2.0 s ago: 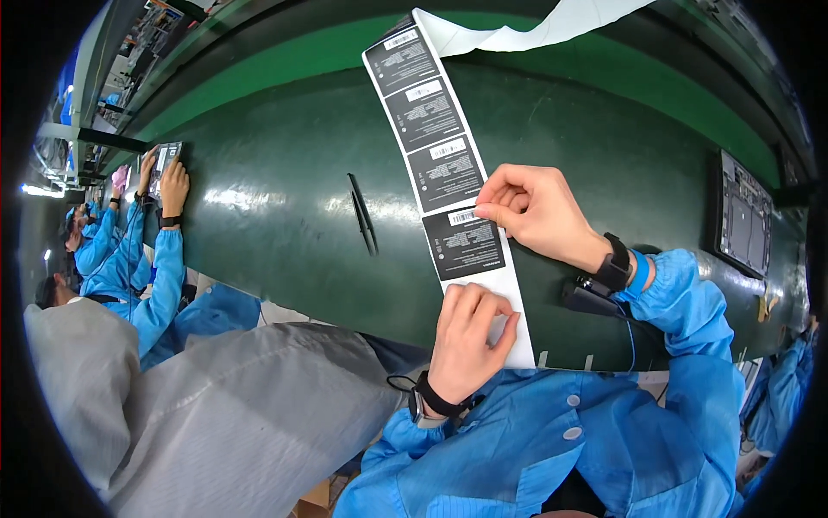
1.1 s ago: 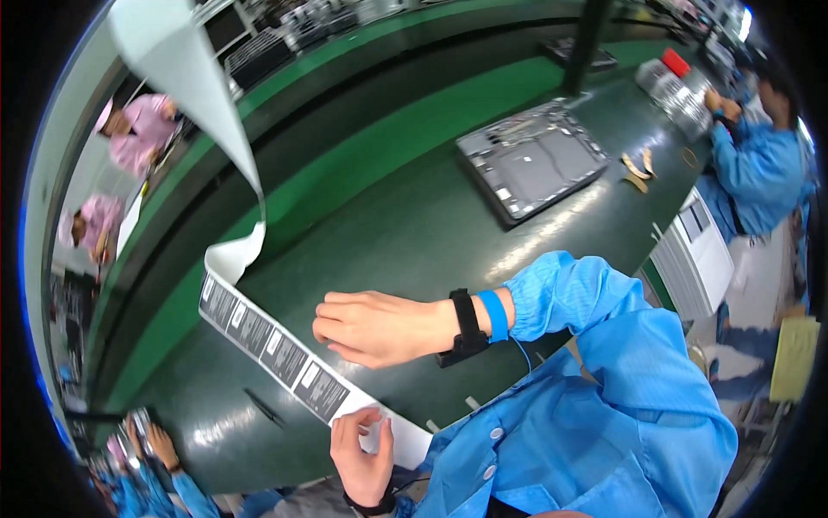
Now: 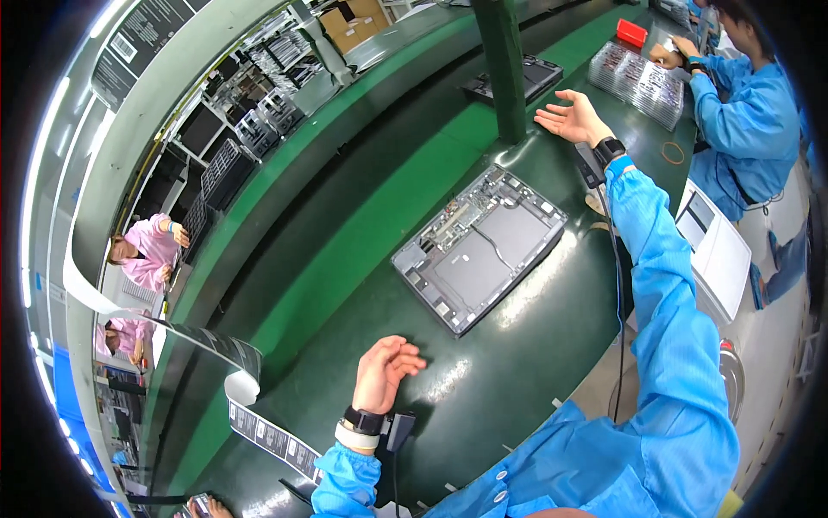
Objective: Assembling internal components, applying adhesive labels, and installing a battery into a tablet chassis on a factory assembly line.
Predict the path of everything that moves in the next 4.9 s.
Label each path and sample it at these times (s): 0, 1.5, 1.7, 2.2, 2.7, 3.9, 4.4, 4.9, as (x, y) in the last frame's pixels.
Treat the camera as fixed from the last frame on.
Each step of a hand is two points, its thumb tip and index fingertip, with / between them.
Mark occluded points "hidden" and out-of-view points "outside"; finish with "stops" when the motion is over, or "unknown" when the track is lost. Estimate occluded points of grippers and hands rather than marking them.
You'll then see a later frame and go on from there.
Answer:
open tablet chassis: (520, 80) (555, 67) (583, 86) (586, 152) (573, 157) stops
tan adhesive backing strips: (595, 203) (595, 203) (595, 203) (595, 203) (595, 203) (589, 233) (607, 247) (602, 261)
right hand: (555, 92)/(544, 107) (574, 75)/(576, 80) (603, 100)/(607, 105) (606, 163)/(608, 175) (621, 167)/(627, 180) (584, 218)/(591, 215) (609, 212)/(614, 203) (612, 263)/(612, 258)

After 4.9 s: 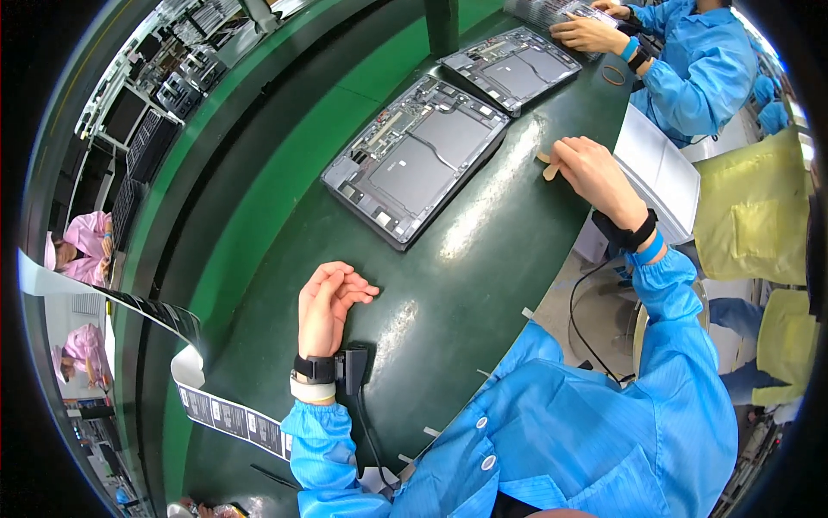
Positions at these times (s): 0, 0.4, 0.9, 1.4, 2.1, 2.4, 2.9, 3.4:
tan adhesive backing strips: (550, 164) (561, 147) (535, 152) stops
thin black cable: (431, 150) (431, 150) (431, 150) (431, 150) (427, 143) (424, 148) (438, 127) hidden
right hand: (561, 165)/(561, 159) (554, 139)/(549, 132) (528, 158)/(541, 143) (514, 164)/(499, 137) (441, 155)/(449, 151) (438, 160)/(449, 149) (432, 160)/(423, 123) (457, 121)/(447, 103)

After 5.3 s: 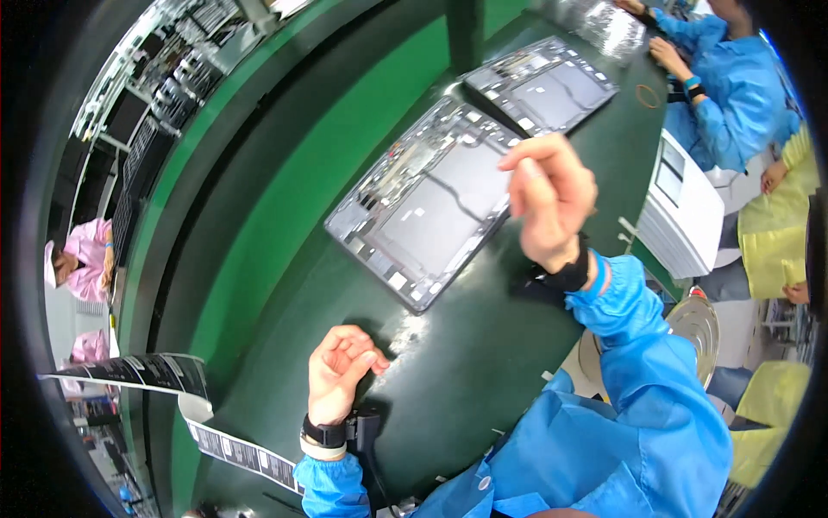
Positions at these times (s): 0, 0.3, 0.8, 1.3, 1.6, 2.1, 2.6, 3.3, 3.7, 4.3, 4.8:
left hand: (374, 351)/(366, 336) (366, 353)/(355, 327) (360, 336)/(357, 327) (318, 327)/(340, 328) (329, 339)/(344, 333) (335, 321)/(358, 312) (356, 316)/(379, 315) (210, 477)/(213, 460) outside/(247, 504) (247, 432)/(251, 422) (238, 435)/(244, 431)
right hand: (527, 160)/(508, 164) (469, 179)/(466, 184) (438, 373)/(443, 367) (335, 465)/(318, 446) (330, 449)/(317, 435) (363, 486)/(366, 475) (407, 495)/(410, 483) (378, 476)/(380, 472) (323, 481)/(312, 470) (304, 464)/(304, 457) (308, 502)/(301, 489)

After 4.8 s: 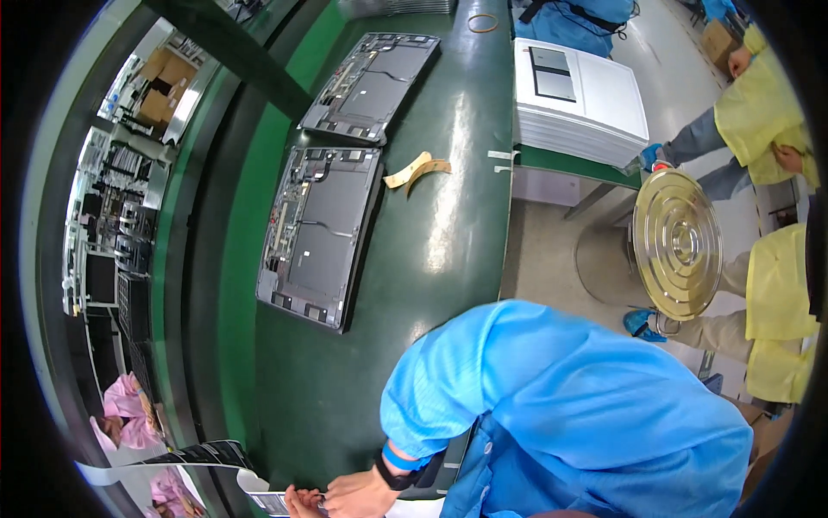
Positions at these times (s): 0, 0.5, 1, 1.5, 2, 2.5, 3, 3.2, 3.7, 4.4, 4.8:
flat tablet battery: (552, 74) (552, 74) (552, 74) (556, 42) (448, 196) (352, 339) (318, 333) (320, 345) (354, 340) stops
left hand: (291, 490)/(295, 485) (390, 430)/(398, 421) (407, 403)/(415, 393) (408, 404)/(415, 393) (408, 405)/(417, 396) (380, 388)/(379, 366) (375, 391)/(388, 375) (372, 410)/(389, 398) (375, 444)/(392, 435) (330, 503)/(340, 496) (316, 470)/(329, 462)
right hand: outside/(346, 513) (541, 99)/(534, 102) (528, 78)/(544, 67) (563, 57)/(569, 56) (523, 171)/(506, 147) (408, 337)/(392, 303) (400, 297)/(398, 273) (406, 296)/(404, 287) (433, 272)/(436, 264) (384, 417)/(381, 419) (391, 417)/(390, 420)

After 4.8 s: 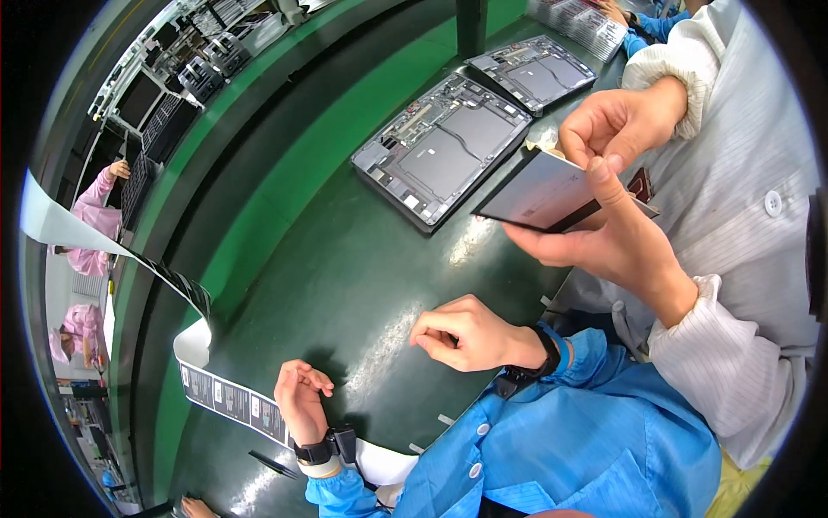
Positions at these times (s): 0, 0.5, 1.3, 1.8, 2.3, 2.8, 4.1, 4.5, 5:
left hand: (291, 368)/(309, 366) (292, 369)/(307, 367) (292, 368)/(305, 367) (291, 368)/(303, 367) (304, 374)/(315, 366) (333, 335)/(342, 322) (325, 242)/(339, 246) (326, 243)/(340, 247) unknown

